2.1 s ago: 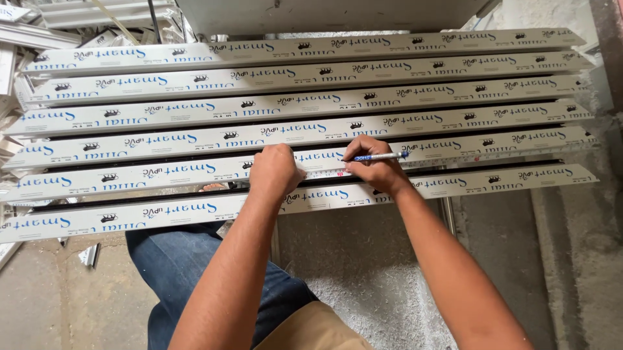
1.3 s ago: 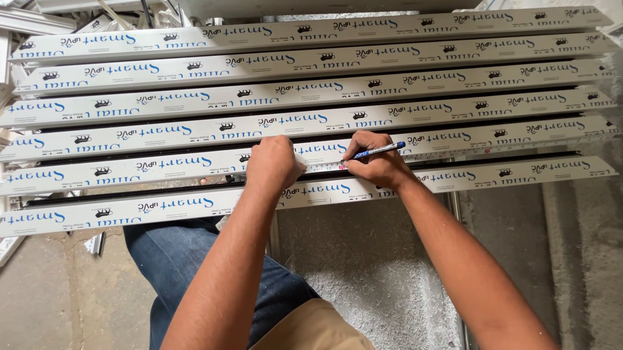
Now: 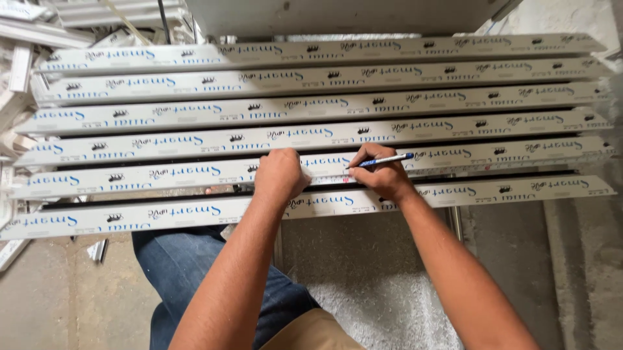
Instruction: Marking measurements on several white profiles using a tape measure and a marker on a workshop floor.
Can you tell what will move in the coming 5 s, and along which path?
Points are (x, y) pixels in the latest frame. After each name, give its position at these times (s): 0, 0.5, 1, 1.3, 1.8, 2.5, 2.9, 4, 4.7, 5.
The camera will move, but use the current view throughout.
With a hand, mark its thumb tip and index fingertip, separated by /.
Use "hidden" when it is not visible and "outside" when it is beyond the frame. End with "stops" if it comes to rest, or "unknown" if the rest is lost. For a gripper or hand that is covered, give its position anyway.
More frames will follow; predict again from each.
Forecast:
blue and white tape measure: (295, 179) (294, 169) (281, 149) (277, 146) (279, 141) (287, 144) (298, 141) stops
blue pen: (382, 160) (365, 234) (343, 201) (368, 187) (439, 157) (452, 151) (458, 149) (380, 121) stops
white mitred uPVC profile: (319, 166) (319, 166) (323, 180) (338, 175) (324, 170) stops
left hand: (303, 179)/(293, 171) (310, 172)/(297, 170) (298, 150)/(283, 145) (297, 150)/(282, 148) (298, 146)/(283, 147) (300, 146)/(288, 145) (308, 140)/(299, 133) stops
right hand: (352, 172)/(356, 169) (367, 198)/(372, 185) (323, 190)/(341, 172) (359, 162)/(373, 154) (445, 136)/(449, 140) (454, 135)/(469, 136) (460, 131)/(474, 132) (356, 138)/(357, 134) stops

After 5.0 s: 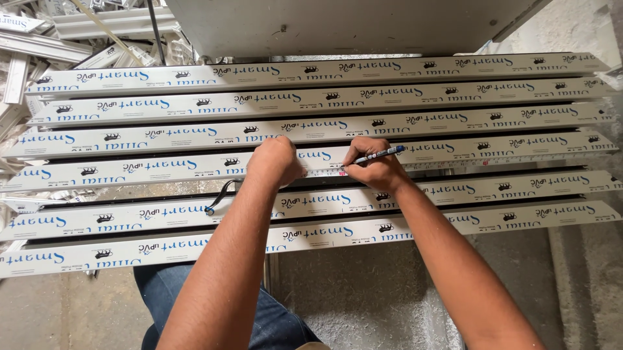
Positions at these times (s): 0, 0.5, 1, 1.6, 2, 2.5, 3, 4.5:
blue and white tape measure: (289, 171) (288, 172) (285, 168) (268, 171) (236, 190) outside (214, 273) hidden
blue pen: (375, 157) (374, 156) (378, 152) (501, 267) (429, 258) (302, 325) (306, 280) (363, 317)
left hand: (301, 174)/(287, 161) (299, 175)/(288, 161) (297, 168)/(287, 157) (312, 176)/(281, 167) (293, 197)/(272, 173) (188, 323)/(253, 235) (242, 219)/(254, 215) unknown
right hand: (349, 167)/(350, 164) (348, 164)/(350, 162) (349, 162)/(350, 160) (453, 223)/(458, 223) (389, 224)/(384, 219) (234, 325)/(291, 260) (277, 241)/(308, 229) (316, 270)/(299, 240)

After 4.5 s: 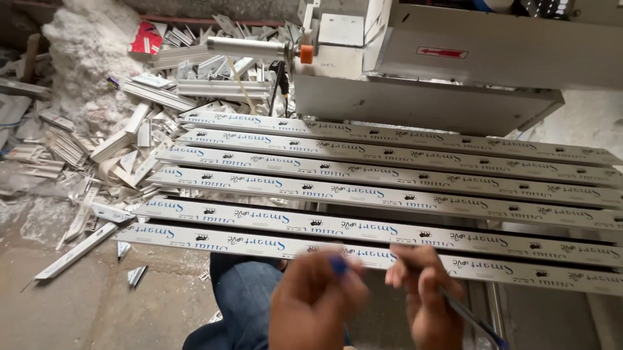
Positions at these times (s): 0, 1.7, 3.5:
blue pen: (462, 311) hidden (472, 118)
right hand: (423, 273)/(397, 255) (373, 325)/(392, 335) (482, 105)/(475, 94)

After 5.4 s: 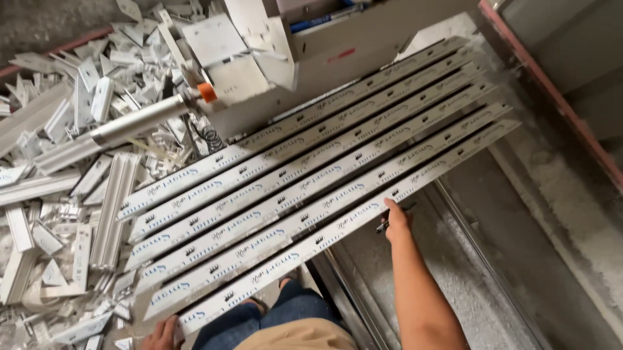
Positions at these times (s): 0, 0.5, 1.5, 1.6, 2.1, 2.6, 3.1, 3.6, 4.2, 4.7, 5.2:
blue pen: (319, 19) (319, 19) (319, 19) (319, 19) (319, 19) (319, 19) (319, 19) (319, 19) (286, 23) (252, 149) (252, 191)
black marker: (387, 223) (392, 222) (375, 196) (377, 199) (345, 175) (319, 180) (313, 203) (205, 243) (223, 253) (183, 210) (212, 214)
white mitred uPVC profile: (346, 226) (359, 221) (346, 235) stops
white mitred uPVC profile: (336, 202) (336, 202) (298, 189) (291, 183) hidden hidden hidden hidden hidden hidden hidden
white mitred uPVC profile: (323, 179) (323, 179) (323, 179) (323, 179) (323, 179) (310, 192) (316, 215) (241, 289) stops
left hand: outside/(189, 328) (201, 325)/(195, 333) (191, 298)/(178, 279) (186, 295)/(177, 277) (197, 295)/(198, 305) (196, 311)/(162, 300) (191, 317)/(159, 317) (216, 233)/(228, 239) (234, 242)/(242, 244) (212, 181)/(212, 158) (245, 189)/(252, 195)
right hand: (386, 201)/(389, 204) (379, 199)/(392, 203) (374, 175)/(373, 183) (373, 178)/(372, 183) (342, 180)/(351, 178) (329, 173)/(326, 172) (318, 208)/(312, 197) (247, 181)/(247, 167) (282, 34)/(279, 16) (261, 162)/(250, 166) (249, 200)/(245, 199)

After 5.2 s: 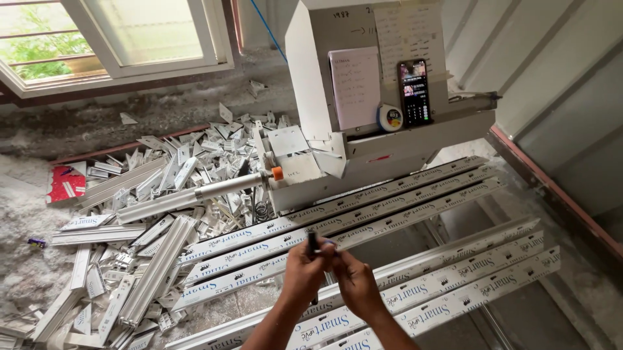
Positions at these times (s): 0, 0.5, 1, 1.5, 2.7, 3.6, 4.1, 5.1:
blue pen: (329, 253) (422, 136) (394, 114) (389, 106) (352, 219) (351, 244) (345, 268) (366, 122)
black marker: (312, 258) (270, 265) (250, 279) (247, 276) (294, 258) (304, 263) (313, 255) (275, 270)
left hand: (333, 247)/(334, 253) (275, 237)/(285, 242) (259, 258)/(267, 259) (256, 259)/(265, 259) (295, 229)/(305, 228) (320, 243)/(316, 248) (336, 244)/(328, 262) (287, 258)/(296, 264)
right hand: (337, 254)/(329, 255) (414, 130)/(402, 129) (370, 109)/(371, 106) (365, 106)/(367, 105) (333, 222)/(328, 226) (364, 230)/(362, 239) (352, 264)/(363, 271) (383, 119)/(380, 119)

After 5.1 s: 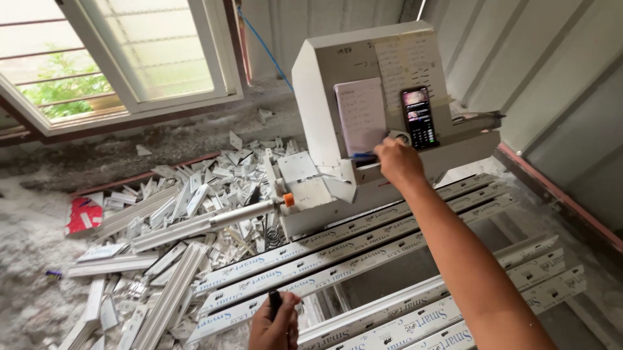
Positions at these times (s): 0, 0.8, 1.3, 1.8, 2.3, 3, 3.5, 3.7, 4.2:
black marker: (275, 309) (272, 343) outside outside outside outside outside outside outside
white mitred uPVC profile: (443, 340) (443, 340) (443, 340) (443, 340) (355, 330) (359, 341) stops
white mitred uPVC profile: (409, 297) (409, 297) (360, 289) (353, 300) (349, 305) stops
left hand: (289, 296)/(297, 303) (286, 335)/(286, 347) outside outside outside outside outside outside outside
right hand: (382, 153)/(379, 153) outside (356, 311)/(361, 282) (360, 309)/(376, 293) (400, 313)/(401, 321) outside outside outside (252, 342)/(253, 349)

